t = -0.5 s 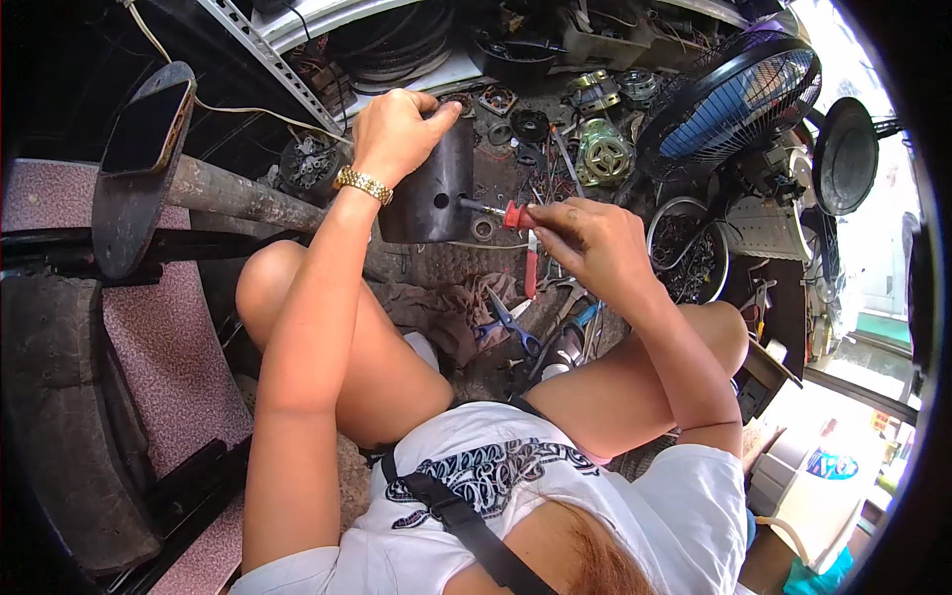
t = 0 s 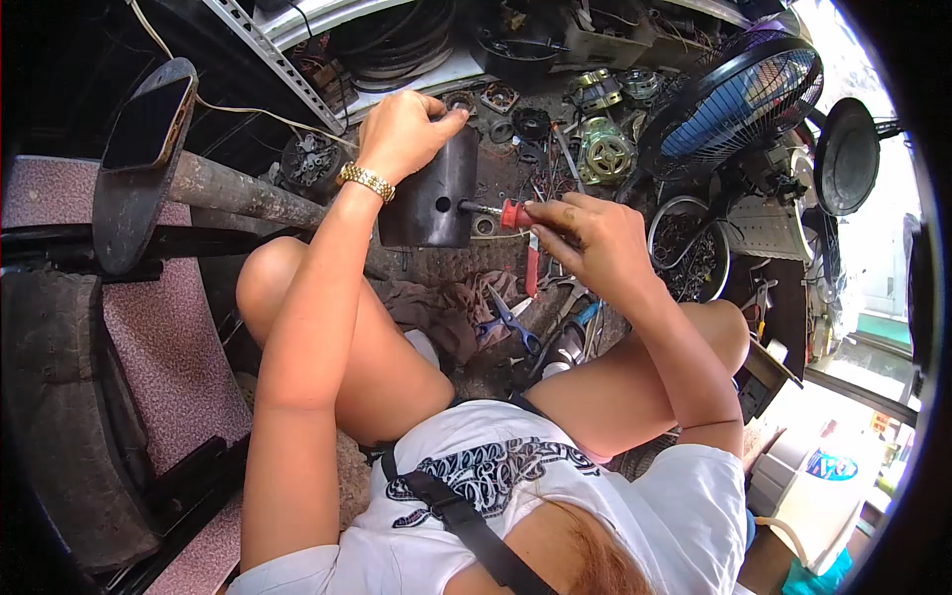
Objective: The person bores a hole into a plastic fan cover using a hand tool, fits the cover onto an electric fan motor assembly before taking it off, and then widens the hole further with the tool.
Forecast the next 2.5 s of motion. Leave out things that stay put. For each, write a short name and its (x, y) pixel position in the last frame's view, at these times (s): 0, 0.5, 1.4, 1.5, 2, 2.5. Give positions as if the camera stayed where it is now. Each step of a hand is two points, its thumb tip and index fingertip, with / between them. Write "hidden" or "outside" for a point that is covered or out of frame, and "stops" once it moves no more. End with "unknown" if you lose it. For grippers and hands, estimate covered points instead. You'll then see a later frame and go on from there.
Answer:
black plastic fan motor cover: (431, 184) (428, 187) (435, 178) (437, 177) (445, 164) (438, 162)
left hand: (466, 113)/(436, 119) (464, 118)/(432, 119) (465, 108)/(434, 112) (465, 105)/(435, 110) (471, 95)/(433, 114) (464, 87)/(424, 109)
right hand: (543, 230)/(538, 212) (544, 237)/(539, 220) (548, 245)/(544, 231) stops

